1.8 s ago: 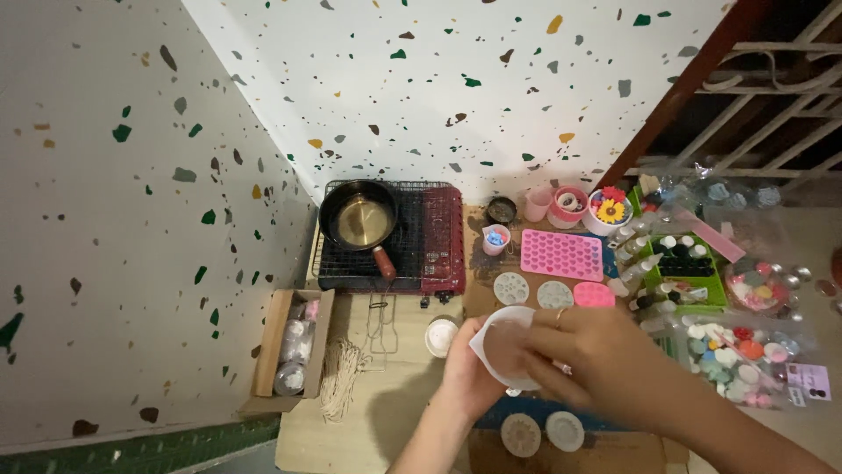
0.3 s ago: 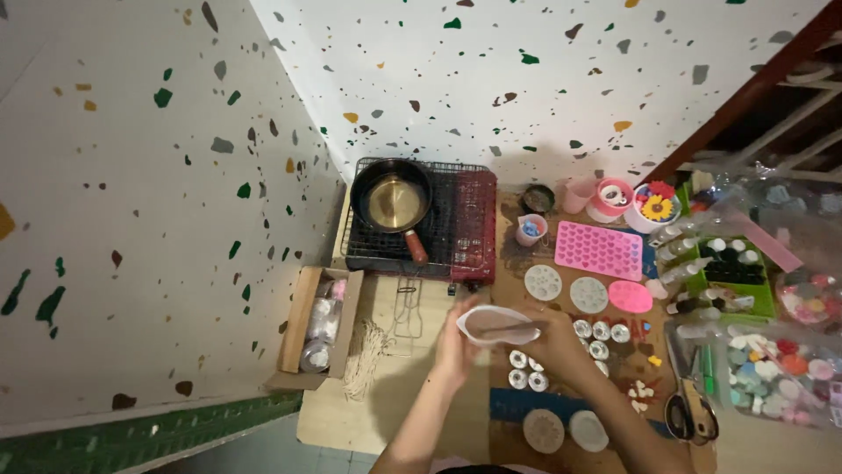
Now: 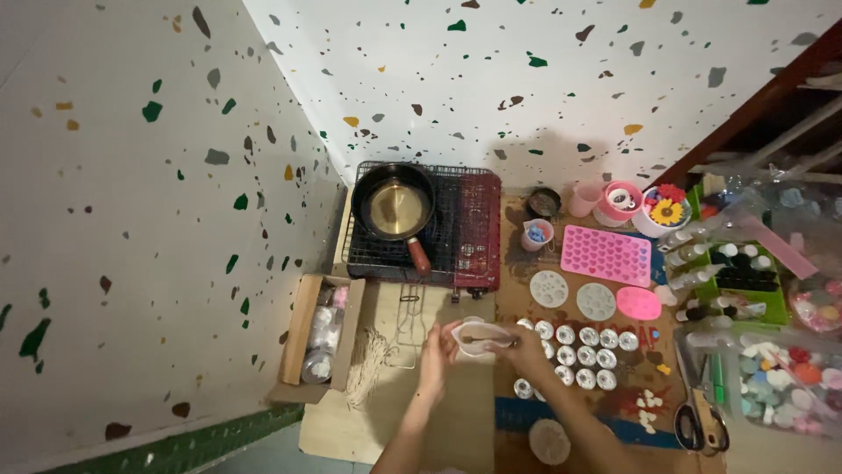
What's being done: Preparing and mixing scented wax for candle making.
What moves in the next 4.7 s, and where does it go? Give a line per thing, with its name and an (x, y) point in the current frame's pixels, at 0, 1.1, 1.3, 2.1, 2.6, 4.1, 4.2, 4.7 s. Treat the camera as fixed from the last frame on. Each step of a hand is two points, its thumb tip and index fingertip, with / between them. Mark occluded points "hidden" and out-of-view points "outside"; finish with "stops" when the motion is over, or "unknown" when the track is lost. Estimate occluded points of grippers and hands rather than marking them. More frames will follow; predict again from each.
pink measuring cup: (584, 199) (606, 182) (601, 195) (360, 305) (355, 266) (379, 239) (378, 245) (364, 253)
black saucepan with wooden handle: (395, 203) (395, 203) (395, 203) (395, 203) (409, 188) (431, 170) (429, 173) (416, 176)
right hand: (486, 348)/(491, 328) (600, 202)/(598, 197) (597, 231)/(597, 214) (417, 249)/(429, 250) (432, 243)/(442, 253) (470, 241)/(476, 247) (463, 238)/(469, 245) (445, 234)/(453, 244)

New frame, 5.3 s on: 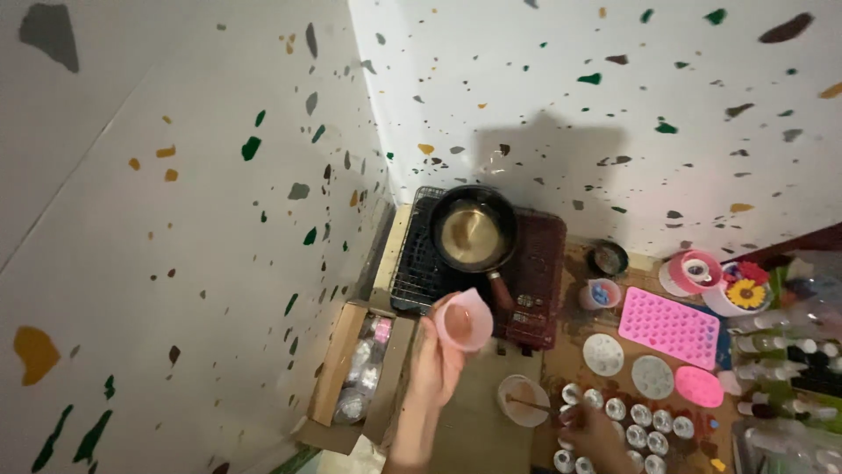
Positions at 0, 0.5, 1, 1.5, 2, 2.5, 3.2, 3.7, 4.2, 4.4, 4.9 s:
pink measuring cup: (463, 321) (469, 374) (483, 399) (483, 402) (512, 412) (564, 455) outside outside outside stops
thin metal stirring spoon: (530, 404) (530, 404) (522, 406) (512, 416) (552, 453) outside outside outside hidden hidden hidden
left hand: (427, 317)/(457, 296) (437, 348)/(472, 346) (452, 372)/(487, 376) (455, 383)/(482, 383) (481, 384)/(507, 385) (521, 422)/(553, 427) (572, 469)/outside outside (579, 472)/outside stops
right hand: (558, 429)/(565, 396) (539, 420)/(549, 417) (517, 404)/(526, 406) (515, 407)/(517, 398) (643, 427)/(629, 425) outside outside outside outside outside outside

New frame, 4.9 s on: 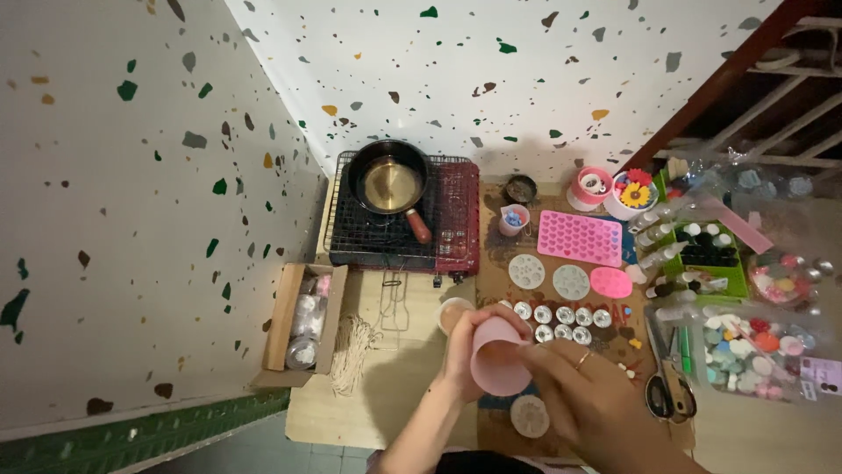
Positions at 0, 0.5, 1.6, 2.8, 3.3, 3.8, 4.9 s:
pink measuring cup: (500, 357) (488, 348) (474, 319) (485, 319) stops
thin metal stirring spoon: hidden (504, 350) (492, 319) (504, 345) (508, 335) (497, 331) hidden
left hand: (484, 313)/(516, 329) (471, 306)/(504, 318) (446, 284)/(474, 289) (447, 298)/(474, 292) (461, 301)/(487, 297) stops
right hand: (537, 383)/(520, 358) (532, 385)/(507, 358) (520, 357)/(498, 330) (532, 362)/(524, 349) (519, 349)/(511, 331) (516, 352)/(504, 330) (500, 349)/(490, 334)

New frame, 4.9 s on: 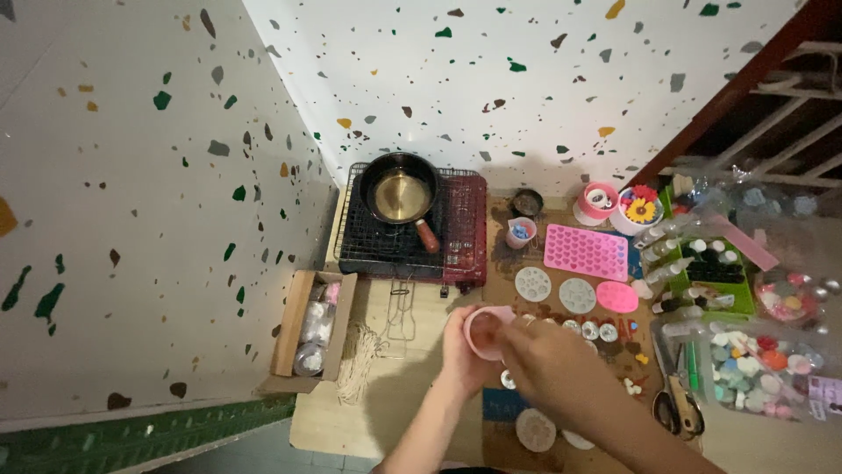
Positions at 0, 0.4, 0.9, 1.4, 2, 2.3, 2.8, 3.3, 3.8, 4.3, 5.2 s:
thin metal stirring spoon: hidden hidden hidden hidden hidden hidden hidden (507, 336) (499, 352) (504, 359) (483, 334)
right hand: (506, 355)/(496, 341) (510, 349)/(500, 326) (518, 345)/(513, 323) (514, 355)/(506, 338) (514, 352)/(500, 337) (514, 359)/(502, 335) (511, 360)/(501, 341) (517, 375)/(505, 343) (516, 375)/(510, 364) (515, 377)/(509, 353) (503, 363)/(486, 342)

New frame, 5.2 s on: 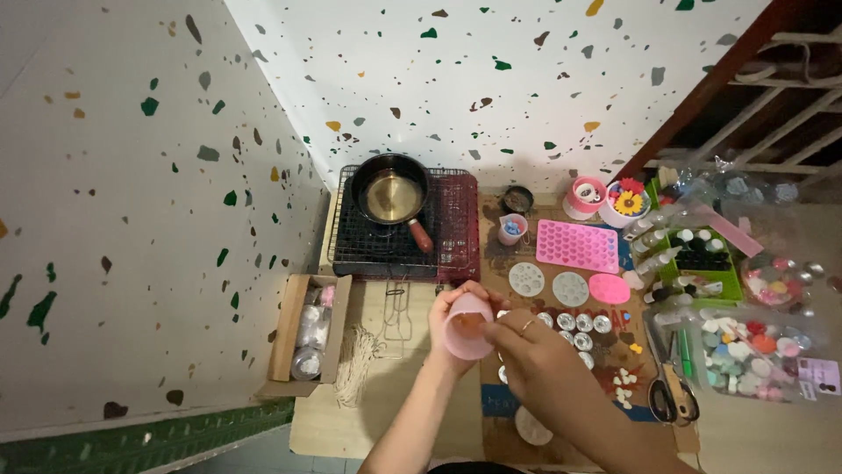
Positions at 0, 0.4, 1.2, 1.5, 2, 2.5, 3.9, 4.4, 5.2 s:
pink measuring cup: (468, 327) (465, 324) (461, 314) (456, 305) (425, 299) (454, 300) (534, 199) (535, 203) (567, 195)
thin metal stirring spoon: (479, 328) (472, 324) (467, 310) hidden hidden hidden hidden hidden hidden
left hand: (456, 293)/(480, 298) (455, 292)/(475, 295) (443, 292)/(461, 287) (432, 292)/(450, 280) (403, 296)/(418, 287) (431, 285)/(461, 265) unknown
right hand: (499, 355)/(482, 335) (496, 345)/(459, 324) (483, 346)/(467, 322) (502, 333)/(483, 311) (524, 290)/(519, 282) (475, 331)/(476, 289) (538, 200)/(545, 177) (535, 202)/(547, 183) (553, 201)/(579, 174)

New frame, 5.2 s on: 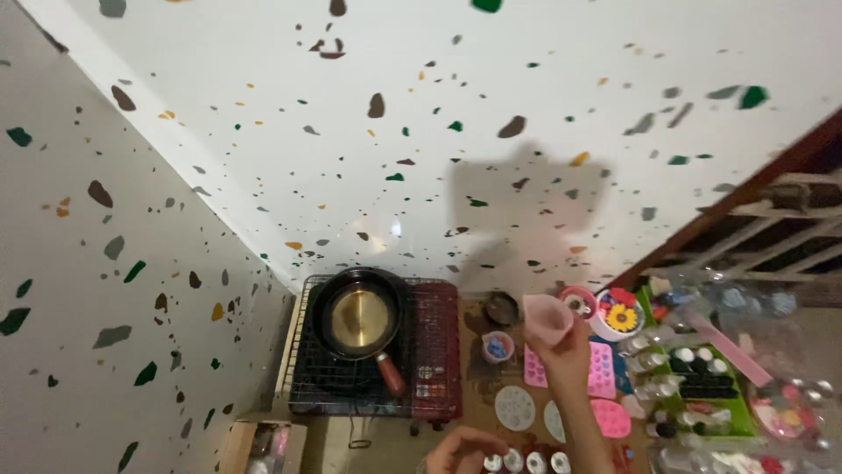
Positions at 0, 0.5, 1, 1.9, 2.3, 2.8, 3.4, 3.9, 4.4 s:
pink measuring cup: (547, 317) (591, 385) (519, 372) (546, 345) (531, 315) (524, 313) stops
left hand: (475, 446)/(486, 438) outside/(491, 471) outside/(475, 472) (373, 447)/(384, 420) (364, 450)/(372, 424) (378, 448)/(387, 424) outside outside outside
right hand: (532, 341)/(560, 310) (570, 405)/(636, 392) (493, 426)/(550, 386) (535, 356)/(555, 334) (527, 334)/(555, 305) (515, 376)/(534, 342) outside outside outside

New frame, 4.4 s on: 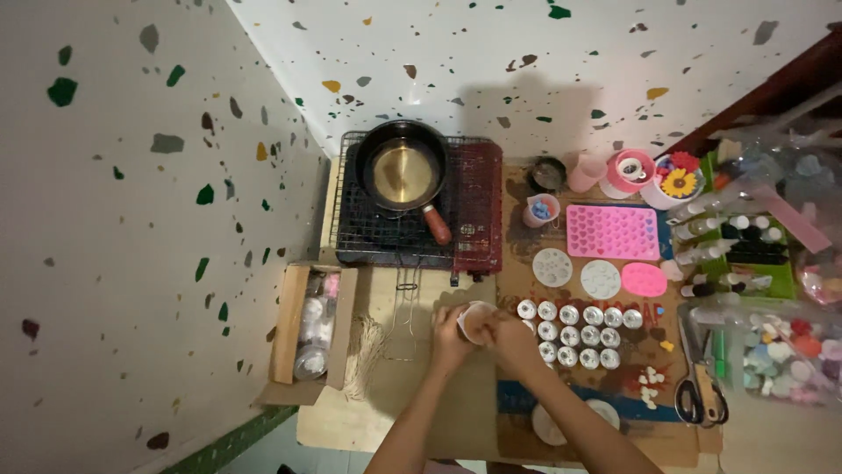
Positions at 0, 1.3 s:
thin metal stirring spoon: (482, 327) (509, 325)
right hand: (484, 330)/(482, 326) (533, 358)/(531, 338)

